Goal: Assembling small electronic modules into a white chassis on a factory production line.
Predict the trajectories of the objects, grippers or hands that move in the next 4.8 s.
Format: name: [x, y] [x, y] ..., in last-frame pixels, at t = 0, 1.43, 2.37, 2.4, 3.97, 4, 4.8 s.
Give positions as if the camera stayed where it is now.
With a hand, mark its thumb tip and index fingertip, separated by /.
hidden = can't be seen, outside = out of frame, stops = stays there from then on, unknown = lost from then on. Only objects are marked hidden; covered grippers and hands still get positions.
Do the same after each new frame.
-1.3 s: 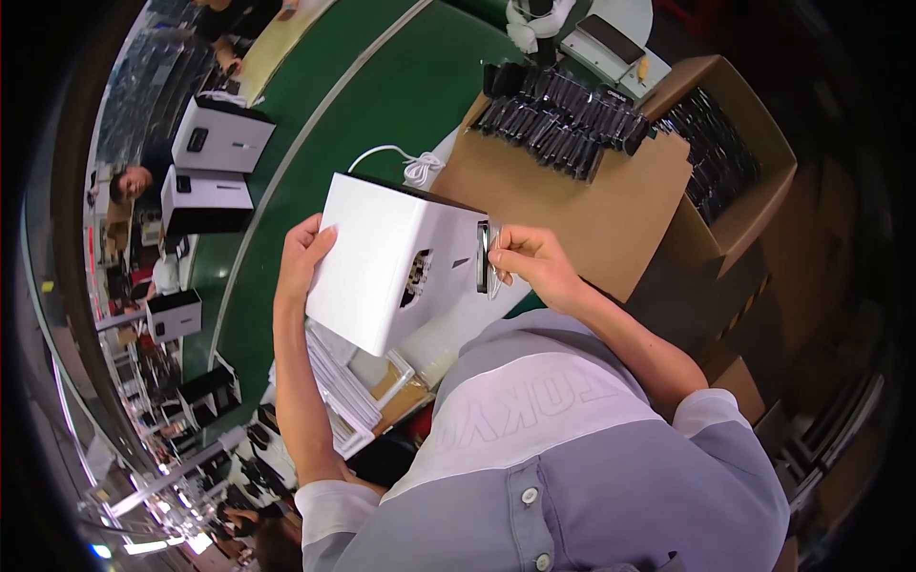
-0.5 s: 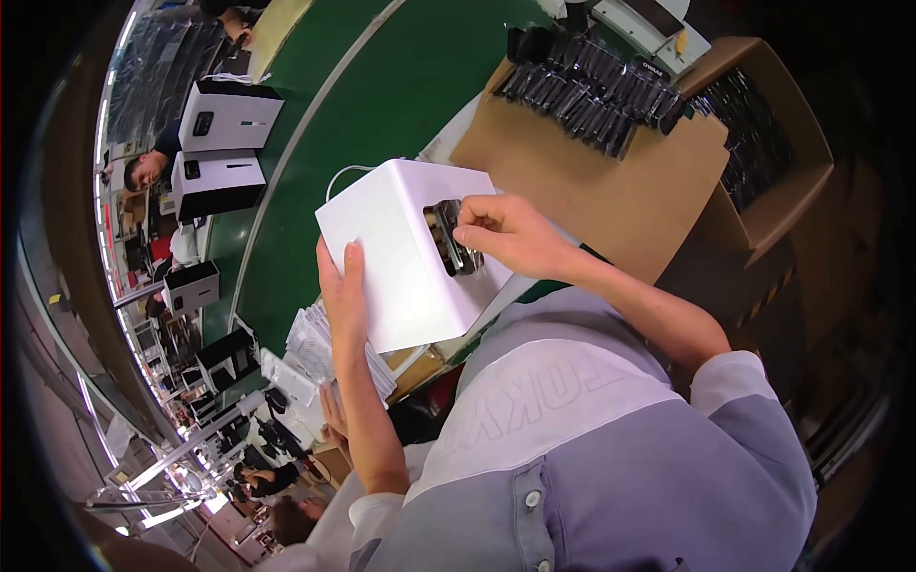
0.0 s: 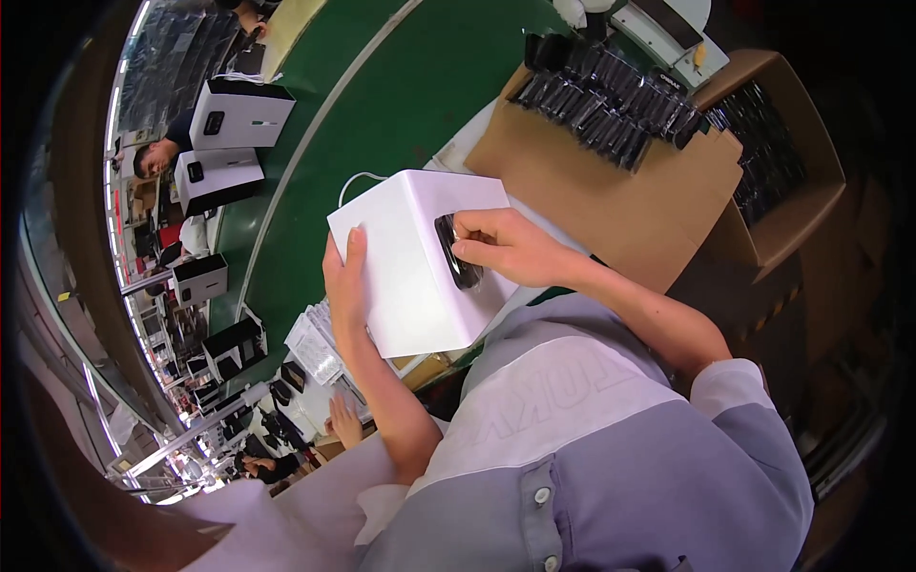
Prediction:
black display panel: [458, 250] [465, 251] [469, 256] [466, 254] [461, 253] [461, 252] [473, 261]
left hand: [355, 230]/[354, 220] [374, 236]/[364, 225] [368, 236]/[364, 230] [368, 235]/[363, 230] [365, 236]/[364, 229] [366, 236]/[364, 229] [368, 242]/[362, 236]
right hand: [459, 251]/[478, 254] [454, 249]/[479, 251] [481, 293]/[496, 287] [478, 293]/[494, 287] [466, 276]/[490, 282] [465, 277]/[490, 282] [486, 275]/[506, 277]

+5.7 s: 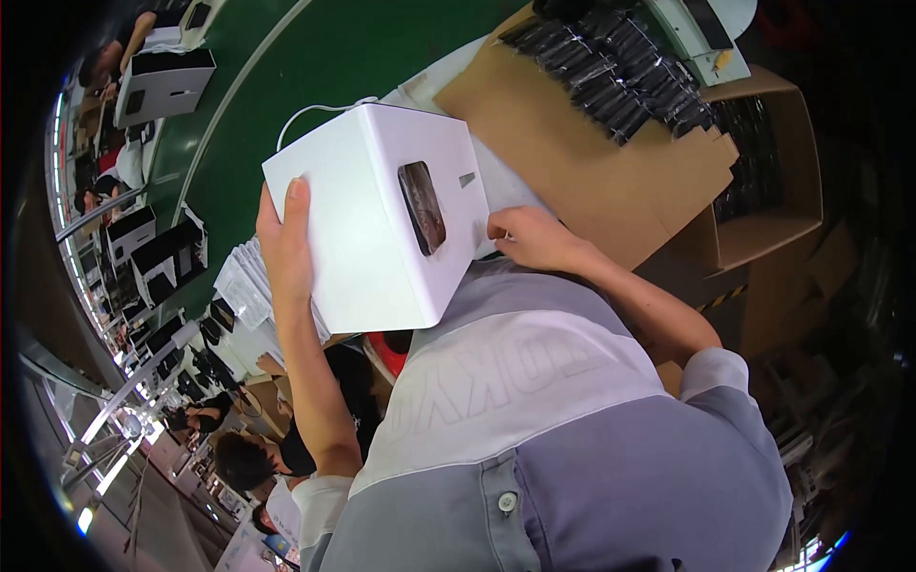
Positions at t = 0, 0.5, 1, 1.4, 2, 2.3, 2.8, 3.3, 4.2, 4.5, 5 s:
white appliance chassis: [375, 214] [361, 199] [369, 184] [291, 21] outside outside hidden hidden hidden hidden hidden
black display panel: [421, 207] [402, 196] [434, 187] outside hidden hidden hidden hidden hidden hidden hidden
white appliance chassis: [169, 260] [169, 260] [169, 260] [169, 260] [169, 260] [169, 260] [169, 260] [169, 260] [169, 260] [167, 250] [173, 229]
left hand: [294, 177]/[295, 164] [284, 195]/[285, 184] [300, 194]/[307, 178] outside unknown
right hand: [490, 241]/[493, 239] [480, 224]/[479, 215] [501, 179]/[500, 164] [493, 160]/[495, 137] [493, 173]/[494, 149] [495, 177]/[496, 150] [500, 155]/[499, 128] [501, 147]/[496, 122] [478, 216]/[467, 182] [481, 223]/[478, 189] [488, 209]/[492, 182]

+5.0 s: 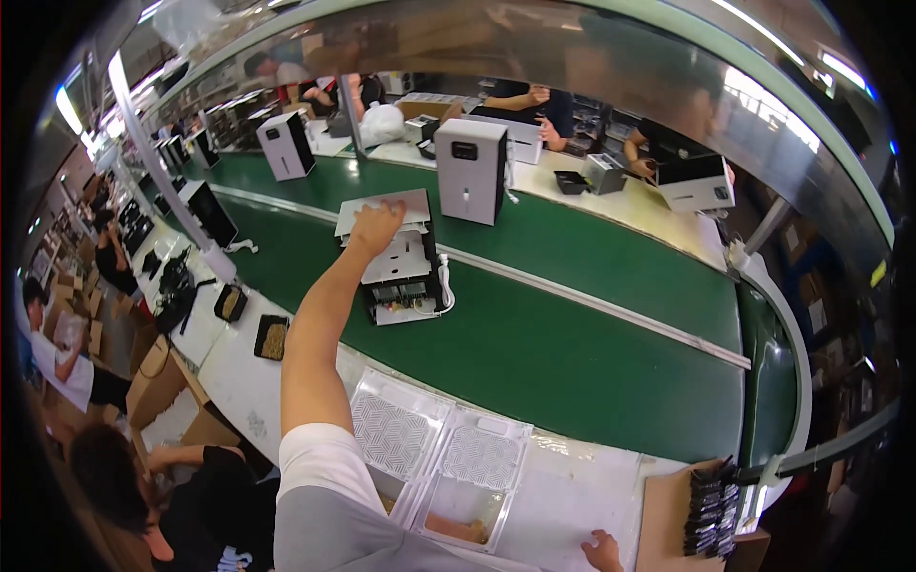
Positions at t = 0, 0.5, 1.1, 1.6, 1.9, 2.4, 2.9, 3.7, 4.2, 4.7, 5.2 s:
white appliance chassis: [392, 257] [597, 317] [650, 540] [614, 536] [620, 561] stops
white vented cover panel: [389, 443] [389, 443] [389, 443] [389, 443] [389, 443] [373, 452] [374, 445] [634, 538] [653, 569] [640, 538] [641, 542]
left hand: [385, 223]/[398, 202] [552, 228]/[602, 206] [654, 460]/[664, 449] [629, 476]/[644, 456] [478, 515]/[464, 500] [420, 511]/[401, 499] [392, 498]/[382, 494] outside outside/[595, 571] [586, 517]/[579, 498] [641, 466]/[645, 457]
right hand: [580, 545]/[594, 531] [613, 512]/[589, 511] [679, 534]/[675, 531] [650, 528]/[656, 520] [638, 528]/[652, 517] [641, 528]/[646, 520] [651, 536]/[646, 532] [714, 536]/[760, 495] [725, 561]/[718, 547] [701, 553]/[687, 544] outside

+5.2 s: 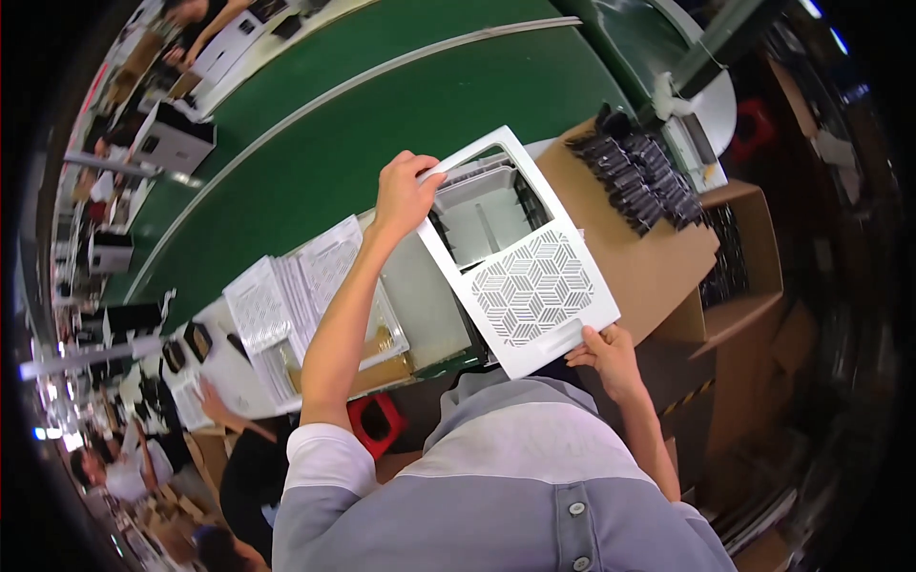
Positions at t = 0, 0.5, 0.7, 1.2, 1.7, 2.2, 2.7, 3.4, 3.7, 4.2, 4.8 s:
white appliance chassis: [501, 243] [501, 243] [501, 243] [501, 243] [518, 263] [515, 266] [524, 260] [548, 256] [498, 239] [506, 222] [512, 236]
black display panel: hidden hidden hidden hidden hidden hidden hidden [647, 237] [650, 250] [632, 244] [622, 243]
left hand: [440, 176]/[436, 165] [456, 184]/[455, 175] [454, 183]/[453, 175] [451, 187]/[442, 181] [481, 181]/[467, 170] [487, 176]/[477, 159] [525, 351]/[526, 333] [507, 256]/[494, 240] [436, 197]/[434, 196] [465, 218]/[440, 191] [610, 321]/[610, 312]
right hand: [588, 325]/[576, 334] [562, 337]/[553, 344] [562, 335]/[553, 345] [550, 337]/[538, 353] [493, 318]/[514, 286] [482, 316]/[497, 277] [635, 284]/[631, 282] [655, 239]/[650, 245] [656, 248]/[654, 254] [645, 240]/[645, 247] [632, 231]/[640, 241]

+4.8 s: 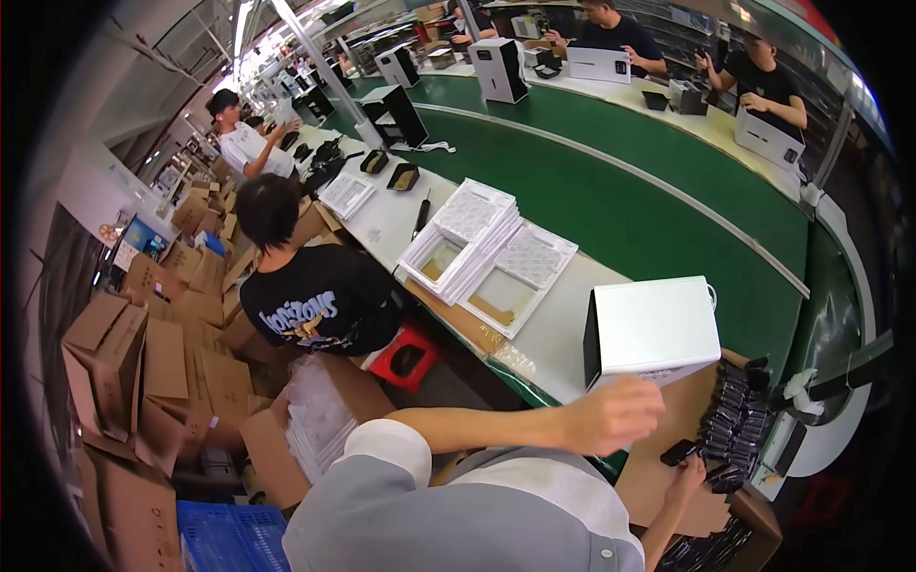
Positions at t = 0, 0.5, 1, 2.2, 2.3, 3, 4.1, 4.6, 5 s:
black display panel: [678, 453] [673, 452] [664, 454] [635, 449] [634, 449] [622, 432] [656, 443] [679, 433] [679, 444]
black display panel with white logo: hidden hidden hidden [669, 454] [671, 455] [710, 491] [705, 472] stops
left hand: [642, 432]/[650, 424] [656, 460]/[646, 463] [663, 443]/[662, 451] [634, 447]/[637, 438] [634, 447]/[637, 438] [617, 432]/[624, 420] [649, 412]/[649, 418] [663, 422]/[670, 408] [668, 428]/[673, 418]
right hand: [692, 454]/[688, 465] [681, 456]/[678, 460] [673, 459]/[667, 460] [667, 453]/[657, 448] [668, 453]/[658, 448] [717, 496]/[704, 492] [671, 444]/[673, 447] [700, 440]/[692, 437] [702, 443]/[703, 435]

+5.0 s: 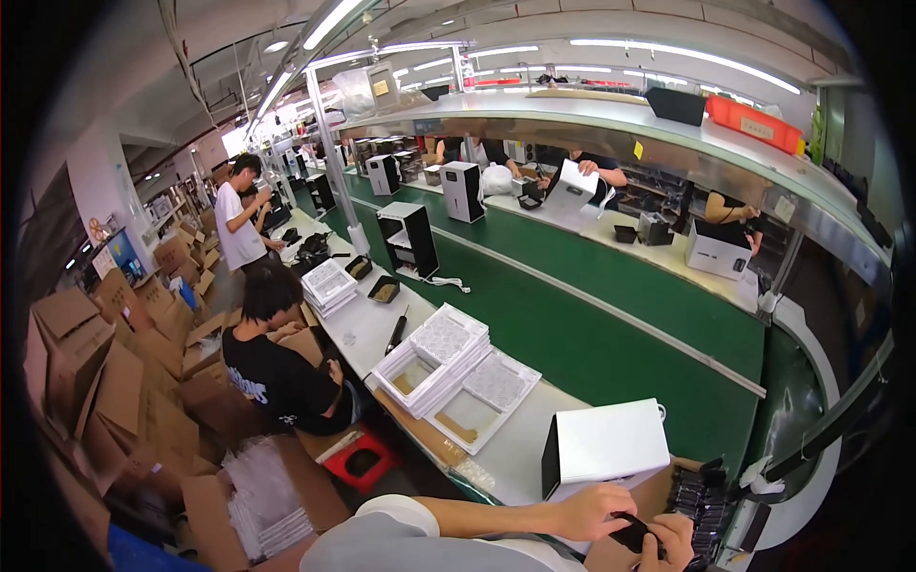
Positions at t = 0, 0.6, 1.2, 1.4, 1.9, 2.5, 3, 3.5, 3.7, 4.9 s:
black display panel: [634, 535] [620, 516] [621, 494] [619, 490] [629, 494] [633, 488] [628, 492] [644, 510] [639, 518] [621, 481]
left hand: [623, 524]/[627, 516] [616, 490]/[622, 479] [609, 485]/[606, 484] [610, 478]/[606, 483] [620, 480]/[613, 491] [617, 480]/[613, 489] [615, 481]/[607, 494] [614, 495]/[624, 480] [611, 424]/[620, 401] [606, 412]/[601, 403]
right hand: [656, 531]/[656, 524] [644, 520]/[642, 515] [645, 503]/[638, 497] [644, 500]/[633, 512] [668, 503]/[645, 489] [632, 510]/[623, 502] [631, 514]/[617, 519] [650, 521]/[633, 523] [646, 526]/[628, 532] [619, 485]/[615, 498]

